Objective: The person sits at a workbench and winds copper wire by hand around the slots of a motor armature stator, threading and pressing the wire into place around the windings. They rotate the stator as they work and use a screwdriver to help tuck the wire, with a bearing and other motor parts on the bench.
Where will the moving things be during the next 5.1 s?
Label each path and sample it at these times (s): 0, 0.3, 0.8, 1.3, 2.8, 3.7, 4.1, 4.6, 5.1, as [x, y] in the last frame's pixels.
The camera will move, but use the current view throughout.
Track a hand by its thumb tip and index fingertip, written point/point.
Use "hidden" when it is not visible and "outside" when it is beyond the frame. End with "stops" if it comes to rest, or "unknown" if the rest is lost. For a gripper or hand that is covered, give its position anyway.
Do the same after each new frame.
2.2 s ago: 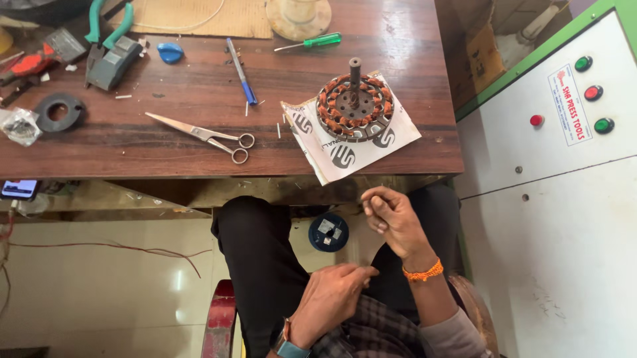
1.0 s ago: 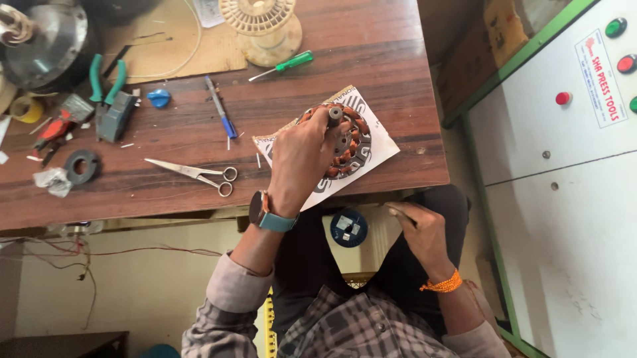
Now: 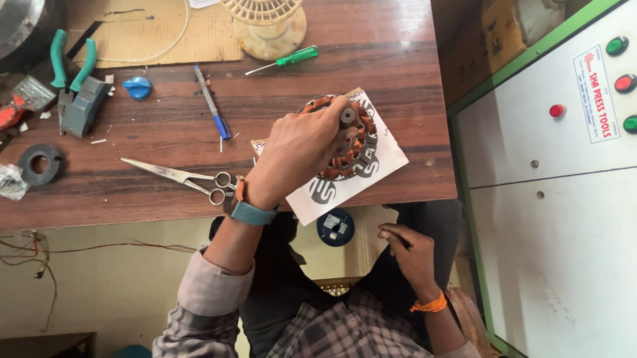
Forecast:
copper-wound motor stator with shaft: [340, 135] [340, 139] [334, 150] stops
thin copper winding wire: [377, 230] [374, 228] [379, 230] [382, 239] [366, 279] [343, 285] [340, 287] [339, 297] [358, 275]
left hand: [350, 132]/[343, 112] [348, 131]/[349, 110] [323, 182]/[308, 164] [397, 265]/[392, 243] [341, 300]/[354, 291] [336, 302]/[348, 298] [334, 304]/[346, 298] [328, 311]/[339, 303] [331, 310]/[346, 304]
right hand: [384, 233]/[381, 224] [381, 234]/[379, 225] [387, 234]/[384, 226] [387, 236]/[388, 228] [375, 274]/[379, 269] [354, 275]/[343, 271] [347, 286]/[343, 281] [347, 303]/[343, 296] [361, 266]/[363, 265]

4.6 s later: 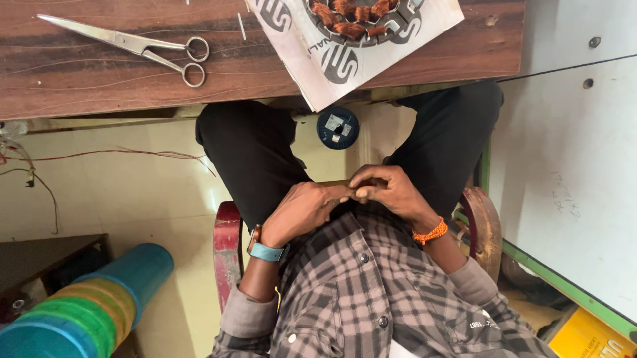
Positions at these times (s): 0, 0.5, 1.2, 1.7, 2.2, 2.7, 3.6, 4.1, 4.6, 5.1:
thin copper winding wire: [349, 187] [372, 163] [395, 36] [414, 15] [414, 10] [408, 29] [407, 69] [408, 39] [405, 66] [407, 38]
left hand: [338, 201]/[350, 193] [342, 200]/[358, 193] [381, 163]/[394, 149] [387, 154]/[400, 143] [362, 174]/[359, 146] [333, 66]/[334, 43] [381, 114]/[385, 104] [408, 62]/[411, 40] [407, 103]/[411, 98] [404, 87]/[410, 83]
right hand: [358, 192]/[353, 187] [378, 153]/[379, 152] [401, 36]/[412, 29] [416, 13]/[426, 7] [418, 19]/[429, 18] [413, 33]/[421, 28] [426, 52]/[421, 41] [415, 28]/[417, 28] [408, 43]/[413, 42] [427, 30]/[409, 40]

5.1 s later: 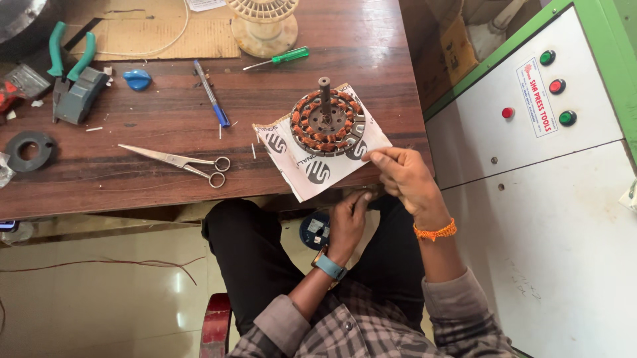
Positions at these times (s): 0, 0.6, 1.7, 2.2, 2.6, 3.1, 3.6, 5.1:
thin copper winding wire: [364, 161] [361, 150] [369, 132] [355, 132] [365, 119] [356, 142] [366, 140] [342, 168]
left hand: [367, 193]/[372, 191] [379, 188]/[384, 185] [389, 200]/[397, 200] [406, 245]/[405, 237] [402, 230]/[405, 217] [383, 222]/[382, 223] [378, 244]/[360, 242] [324, 166]/[324, 158]
right hand: [375, 156]/[365, 162] [380, 148]/[362, 151] [372, 119]/[366, 131] [369, 114]/[360, 120] [374, 115]/[368, 115] [367, 137]/[360, 131] [376, 142]/[370, 134] [364, 169]/[356, 161]

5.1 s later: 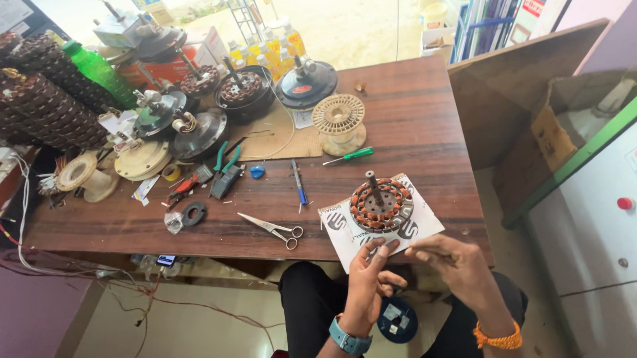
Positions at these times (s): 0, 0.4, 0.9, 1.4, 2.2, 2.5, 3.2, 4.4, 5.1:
copper-wound motor stator with shaft: [380, 205] [380, 205] [380, 205] [380, 205] [380, 205] [380, 205] [380, 205] [353, 211] [344, 225]
thin copper winding wire: [400, 251] [406, 259] [407, 257] [400, 269] [411, 285] [418, 288] [404, 298] [405, 258] [402, 249]
left hand: [381, 247]/[386, 240] [393, 249]/[404, 248] [391, 264]/[406, 266] [400, 283]/[411, 291] [402, 291]/[412, 299] [409, 299]/[416, 306] [392, 304]/[394, 294] [344, 210]/[350, 187] [335, 239]/[348, 196]
right hand: [420, 254]/[413, 245] [424, 265]/[415, 257] [420, 258]/[410, 250] [409, 264]/[403, 261] [426, 281]/[422, 282] [424, 281]/[430, 272] [418, 299]/[411, 301] [424, 263]/[414, 252] [415, 255]/[409, 248]

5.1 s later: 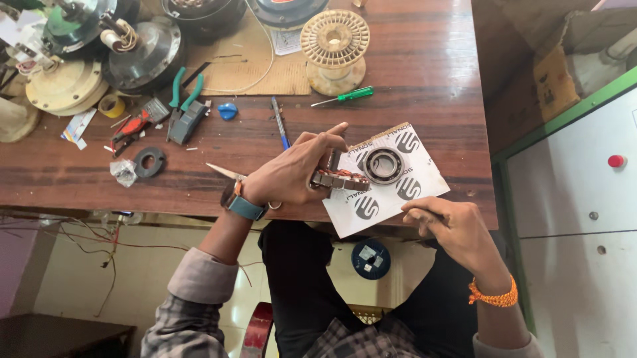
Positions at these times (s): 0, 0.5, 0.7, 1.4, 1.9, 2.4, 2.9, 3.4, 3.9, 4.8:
copper-wound motor stator with shaft: [336, 179] [335, 186] [336, 192] [323, 179] [319, 166] [329, 146] [331, 156] stops
thin copper winding wire: [398, 206] [383, 176] [356, 179] [355, 159] [425, 137] [441, 180] [438, 193] [391, 183] [386, 193] [364, 123]
left hand: [327, 195]/[344, 147] [325, 198]/[336, 157] [324, 207]/[336, 168] [317, 195]/[305, 114] [319, 181]/[317, 133] [332, 168]/[331, 125] [332, 197]/[313, 117] [345, 136]/[354, 127] [388, 225]/[397, 216] [371, 220]/[387, 216]
right hand: [413, 213]/[406, 205] [394, 174]/[391, 172] [363, 183]/[363, 181] [379, 142]/[371, 147] [449, 136]/[440, 134] [462, 177]/[454, 173] [466, 189]/[452, 192] [417, 186]/[404, 186] [394, 171]/[393, 175] [368, 111]/[372, 113]

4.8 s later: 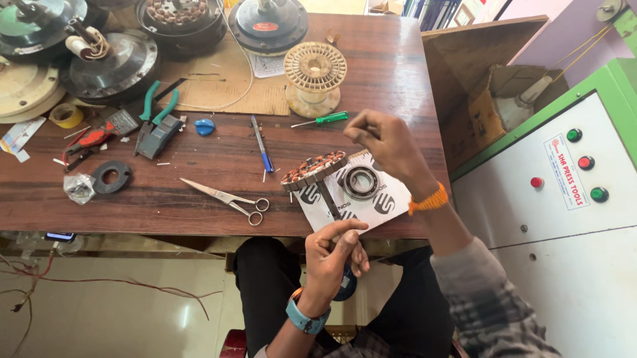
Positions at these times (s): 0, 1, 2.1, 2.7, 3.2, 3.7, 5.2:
copper-wound motor stator with shaft: [315, 171] [315, 171] [315, 171] [315, 171] [315, 171] [306, 175] [300, 182]
thin copper winding wire: [343, 142] [319, 148] [300, 142] [336, 207] [334, 199] [328, 189] [301, 209]
left hand: [352, 232]/[366, 229] [288, 245]/[304, 239] [389, 235]/[402, 236] [410, 251]/[419, 243] [306, 218]/[313, 196] [319, 165]/[321, 158] [295, 179]/[300, 173]
right hand: [347, 132]/[349, 135] [324, 140]/[325, 137] [308, 149]/[315, 134] [348, 199]/[345, 194] [351, 194]/[342, 198] [345, 183]/[334, 188] [311, 213]/[302, 221]

